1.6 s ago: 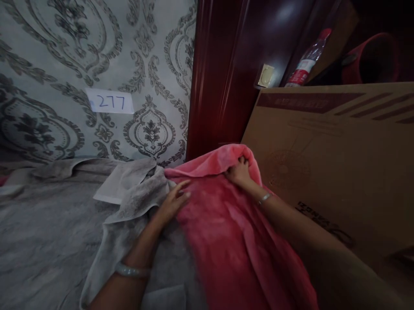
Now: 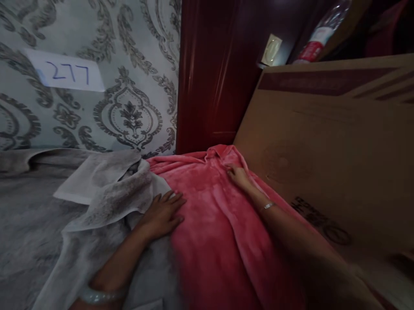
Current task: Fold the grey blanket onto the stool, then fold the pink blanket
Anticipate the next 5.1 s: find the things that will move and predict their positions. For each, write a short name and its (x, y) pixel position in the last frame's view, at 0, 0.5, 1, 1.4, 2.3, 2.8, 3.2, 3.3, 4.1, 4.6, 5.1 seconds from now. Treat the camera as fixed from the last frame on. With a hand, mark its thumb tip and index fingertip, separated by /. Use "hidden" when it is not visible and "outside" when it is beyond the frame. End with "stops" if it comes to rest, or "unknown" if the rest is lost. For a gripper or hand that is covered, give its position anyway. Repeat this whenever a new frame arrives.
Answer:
pink fleece blanket: (217, 220) (226, 226) (228, 227) (228, 227) (229, 227) (230, 232) (220, 219) (217, 217) (222, 208) (227, 195) (226, 194)
grey blanket: (71, 228) (71, 228) (71, 228) (71, 228) (71, 228) (71, 228) (71, 228) (71, 228) (71, 228) (71, 228) (54, 243)
left hand: (181, 218)/(186, 200) (183, 215)/(186, 198) (183, 214)/(186, 198) (183, 212)/(185, 196) (183, 212)/(186, 197) (181, 213)/(186, 199) (180, 215)/(186, 201) (179, 216)/(186, 201) (180, 220)/(186, 203) (180, 223)/(187, 204) (156, 191)/(160, 194)
right hand: (229, 171)/(225, 164) (294, 205)/(290, 203) (295, 209)/(302, 210) (329, 226)/(324, 220) (328, 237)/(325, 223) (262, 200)/(256, 191) (233, 166)/(229, 160) (233, 166)/(229, 160) (203, 169)/(199, 165) (177, 167)/(172, 164) (155, 172)/(151, 169)

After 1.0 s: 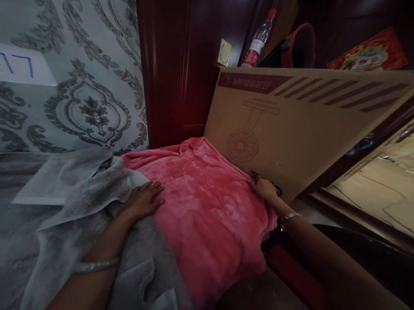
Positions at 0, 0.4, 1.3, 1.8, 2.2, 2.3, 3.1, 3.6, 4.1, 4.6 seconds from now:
pink fleece blanket: (204, 207) (204, 207) (205, 206) (205, 208) (197, 202) (195, 201) (198, 192) (200, 180) (199, 179) (206, 197)
grey blanket: (58, 228) (58, 228) (58, 228) (58, 228) (58, 228) (58, 228) (58, 228) (58, 228) (30, 243) (33, 246)
left hand: (163, 200)/(164, 188) (163, 199)/(163, 187) (162, 199)/(164, 187) (161, 200)/(164, 189) (160, 202)/(164, 190) (159, 203)/(164, 190) (160, 206)/(165, 192) (160, 208)/(165, 192) (134, 183)/(138, 186) (136, 183)/(141, 184)
right hand: (249, 181)/(254, 181) (269, 187)/(267, 185) (267, 194)/(266, 186) (226, 178)/(222, 173) (204, 156)/(201, 151) (204, 156)/(201, 151) (178, 161)/(174, 158) (152, 162)/(146, 160) (130, 170)/(125, 168) (204, 166)/(203, 162)

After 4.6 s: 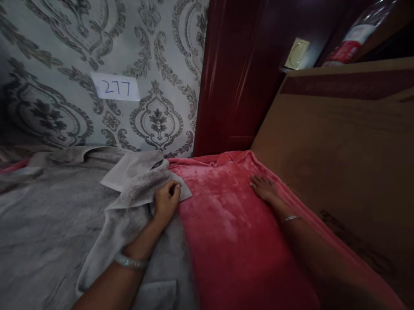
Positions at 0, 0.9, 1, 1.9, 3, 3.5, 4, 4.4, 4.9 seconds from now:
pink fleece blanket: (246, 220) (289, 220) stops
grey blanket: (103, 220) outside outside outside (62, 283) (81, 258) (105, 236) (117, 225) (116, 230)
left hand: (178, 186)/(182, 188) (81, 257)/(89, 234) (71, 270)/(79, 244) (72, 270)/(80, 244) (131, 224)/(143, 222) (124, 221)/(153, 217) (143, 236)/(159, 227) stops
right hand: (248, 182)/(248, 177) outside/(187, 276) outside/(153, 297) (277, 289)/(268, 279) (183, 227)/(179, 210) (194, 156)/(193, 155) unknown

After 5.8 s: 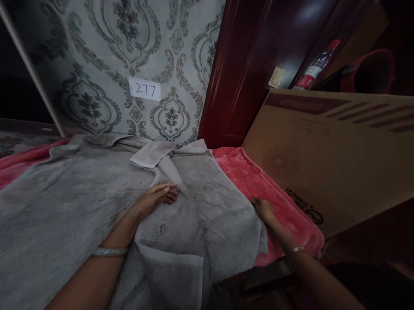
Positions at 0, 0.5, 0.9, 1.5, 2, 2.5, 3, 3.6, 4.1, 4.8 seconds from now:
grey blanket: (133, 211) (132, 214) (138, 208) (142, 193) (142, 194) (142, 194) (114, 232) (126, 229) (133, 216) (134, 206)
left hand: (171, 189)/(176, 186) (171, 189)/(177, 186) (171, 188)/(176, 186) (171, 188)/(176, 188) (171, 189)/(177, 188) (123, 173)/(132, 168) (126, 176)/(131, 173) (147, 180)/(148, 178) (149, 181)/(152, 179) (152, 182)/(155, 182)
right hand: (251, 198)/(249, 203) (259, 218)/(258, 211) (207, 191)/(202, 181) (203, 165)/(201, 161) (194, 163)/(193, 159) (207, 178)/(207, 175) (212, 214)/(209, 222) (239, 215)/(235, 213) (181, 172)/(184, 170) (198, 159)/(198, 151)

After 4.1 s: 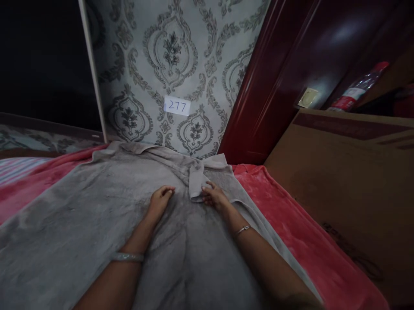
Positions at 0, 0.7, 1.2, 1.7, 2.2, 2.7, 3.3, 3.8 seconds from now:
grey blanket: (152, 224) (154, 213) (155, 225) stops
left hand: (172, 191)/(174, 189) (174, 192)/(176, 192) (175, 193)/(177, 192) (174, 193)/(178, 191) (179, 195)/(177, 188) (171, 207)/(167, 194) (40, 242)/(38, 225) (83, 208)/(77, 199)
right hand: (202, 185)/(204, 183) (218, 173)/(219, 165) (199, 185)/(196, 176) (233, 188)/(234, 182) (256, 219)/(256, 209) (222, 240)/(222, 221) stops

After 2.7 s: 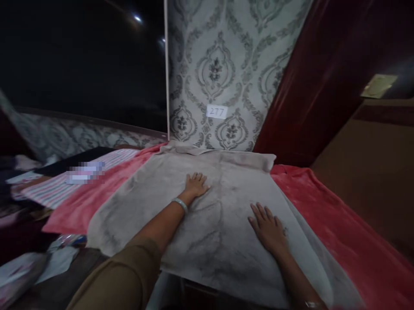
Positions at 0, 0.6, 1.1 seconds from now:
left hand: (209, 185)/(206, 177) (144, 188)/(141, 181) (159, 177)/(155, 172)

